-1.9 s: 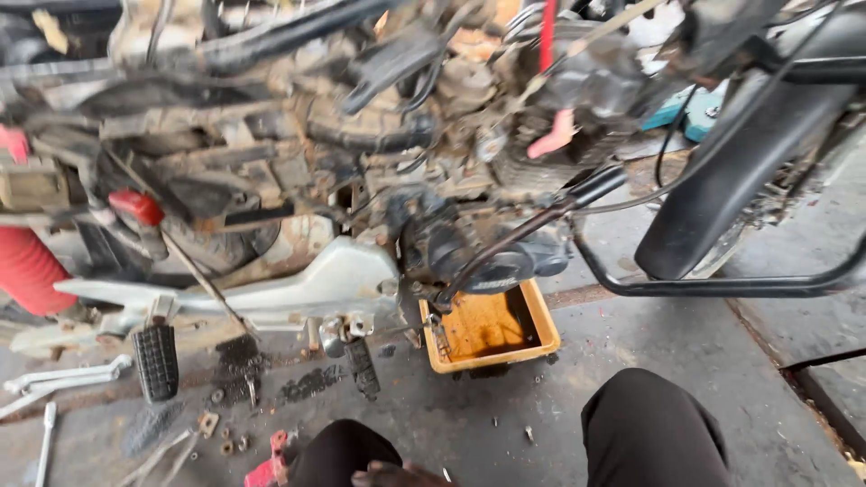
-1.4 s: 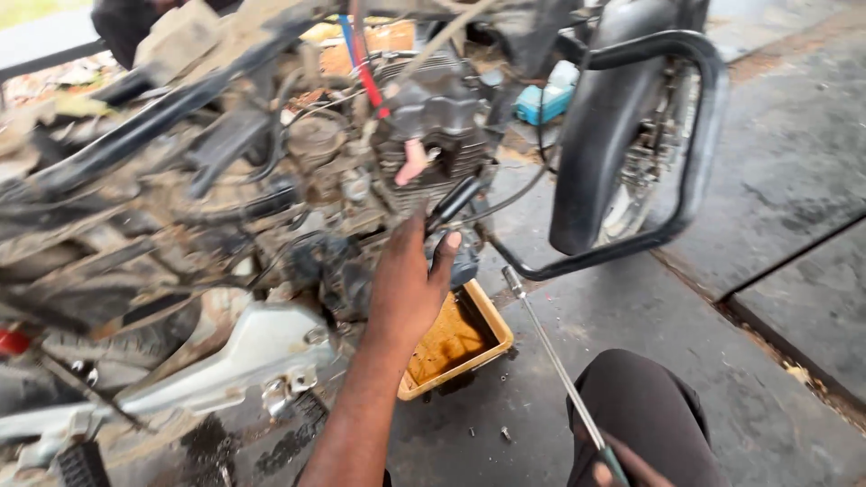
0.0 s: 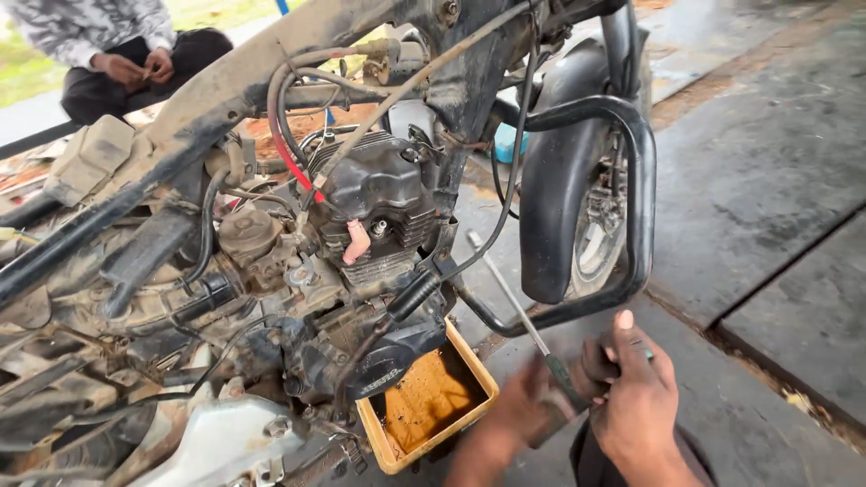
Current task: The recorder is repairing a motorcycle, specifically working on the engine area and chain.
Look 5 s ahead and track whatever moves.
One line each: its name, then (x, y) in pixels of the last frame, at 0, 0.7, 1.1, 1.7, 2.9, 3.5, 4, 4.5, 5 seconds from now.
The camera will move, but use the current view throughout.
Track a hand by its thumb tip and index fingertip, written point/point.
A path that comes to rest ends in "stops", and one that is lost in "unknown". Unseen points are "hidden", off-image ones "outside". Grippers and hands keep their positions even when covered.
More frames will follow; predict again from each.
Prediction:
T-handle socket wrench with green handle: (528, 326) (513, 313) (521, 310) (511, 322) (539, 310) (540, 312) (522, 311) (539, 306) (539, 306)
left hand: (564, 388)/(557, 362) (565, 370)/(538, 353) (584, 389)/(558, 386) (582, 391)/(559, 397) (528, 294)/(529, 285) (592, 408)/(548, 387) (567, 398)/(552, 396) (620, 340)/(624, 325) (553, 307)/(565, 311)
right hand: (632, 309)/(619, 350) (633, 301)/(617, 326) (638, 294)/(623, 311) (609, 296)/(611, 333) (587, 345)/(573, 344) (597, 328)/(583, 341) (646, 291)/(655, 330) (613, 381)/(631, 399) (583, 387)/(615, 347)

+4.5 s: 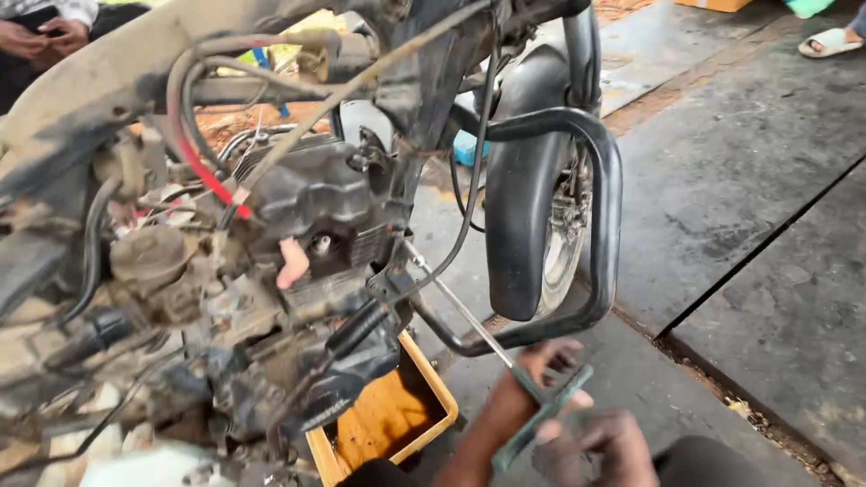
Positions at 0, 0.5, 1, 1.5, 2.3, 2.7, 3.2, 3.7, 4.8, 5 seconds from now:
T-handle socket wrench with green handle: (490, 341) (486, 342) (484, 341) (473, 329) (486, 333) (482, 338) (476, 390) (440, 404) (437, 402) (446, 414)
left hand: (572, 374)/(576, 357) (504, 344)/(516, 346) (503, 343)/(515, 342) (497, 344)/(506, 341) (499, 330)/(509, 325) (494, 340)/(505, 326) (467, 369)/(473, 373) (448, 397)/(436, 385) outside outside
right hand: (565, 420)/(583, 435) (535, 428)/(567, 384) (543, 436)/(574, 409) (503, 470)/(522, 439) (562, 408)/(533, 435) (554, 406)/(544, 393) (510, 424)/(503, 411) (470, 430)/(467, 414) (533, 376)/(547, 418) (542, 377)/(555, 419)

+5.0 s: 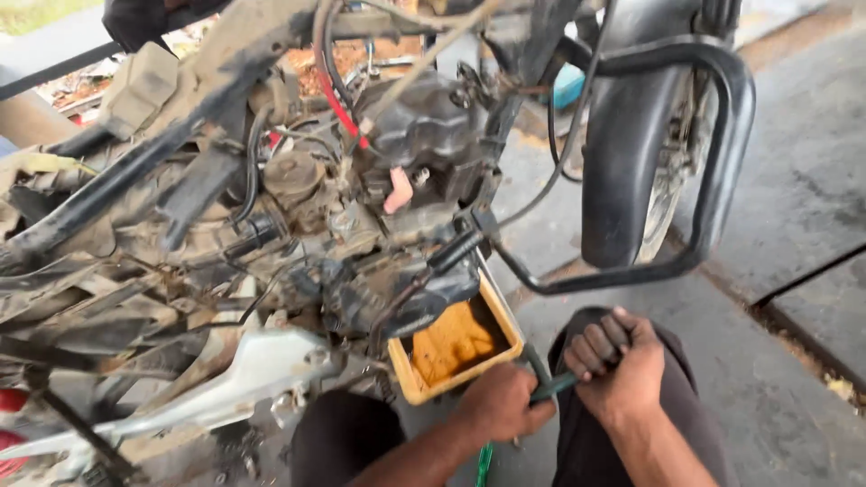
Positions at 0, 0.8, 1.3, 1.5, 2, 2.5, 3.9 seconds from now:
T-handle socket wrench with green handle: (518, 331) (524, 324) (519, 309) (523, 313) (540, 321) (553, 357) (540, 333)
left hand: (548, 406)/(520, 403) (558, 395)/(532, 393) (561, 392)/(540, 390) (564, 390)/(541, 394) (543, 397)/(533, 378) (557, 329)/(548, 320) (527, 304)/(518, 302)
right hand: (619, 309)/(627, 348) (618, 305)/(624, 344) (604, 305)/(613, 342) (603, 305)/(607, 339) (555, 369)/(550, 351) (585, 417)/(565, 405) (572, 369)/(567, 375)

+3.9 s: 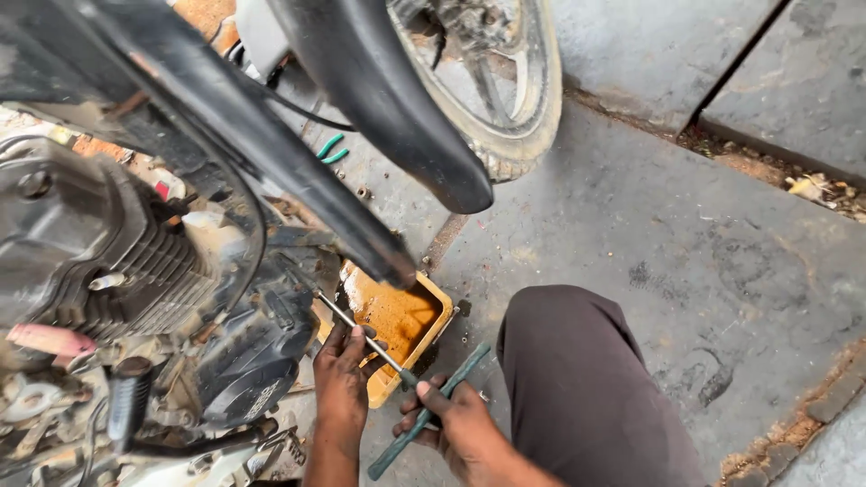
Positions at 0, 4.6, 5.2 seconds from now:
T-handle socket wrench with green handle: (383, 353) (375, 354) (391, 372)
left hand: (356, 327)/(358, 319) (396, 428)/(422, 366) (319, 327)/(337, 340)

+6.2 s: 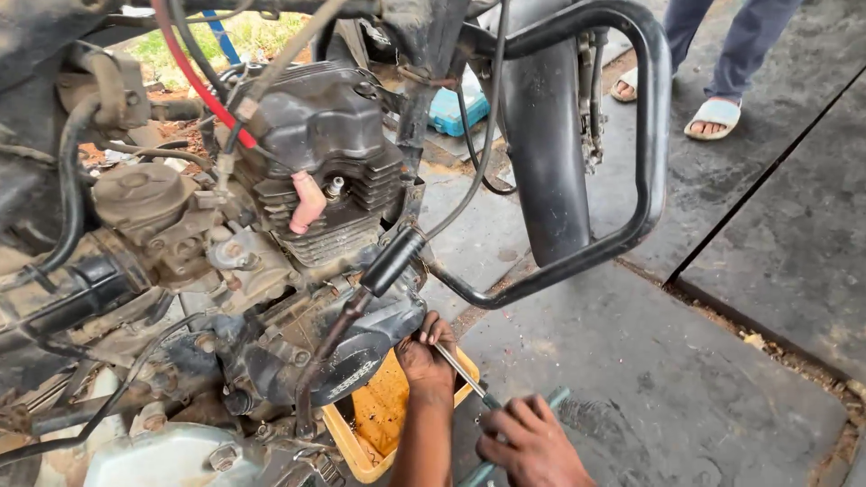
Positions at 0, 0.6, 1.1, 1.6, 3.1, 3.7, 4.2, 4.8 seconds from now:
T-handle socket wrench with green handle: (464, 373) (459, 393) (467, 386) (470, 393) (476, 388) (510, 397) (596, 424) (511, 326)
left hand: (406, 320)/(410, 323) (403, 318)/(408, 319) (406, 322)/(415, 317) (399, 321)/(406, 320) (400, 321)/(407, 325) (420, 333)/(435, 330) (469, 375)/(480, 375) (531, 416)/(511, 402)
right hand: (515, 442)/(512, 430) (501, 461)/(499, 446) (512, 451)/(532, 432) (504, 447)/(508, 443) (520, 455)/(509, 456) (564, 423)/(542, 422) (649, 446)/(651, 432) (551, 347)/(537, 343)

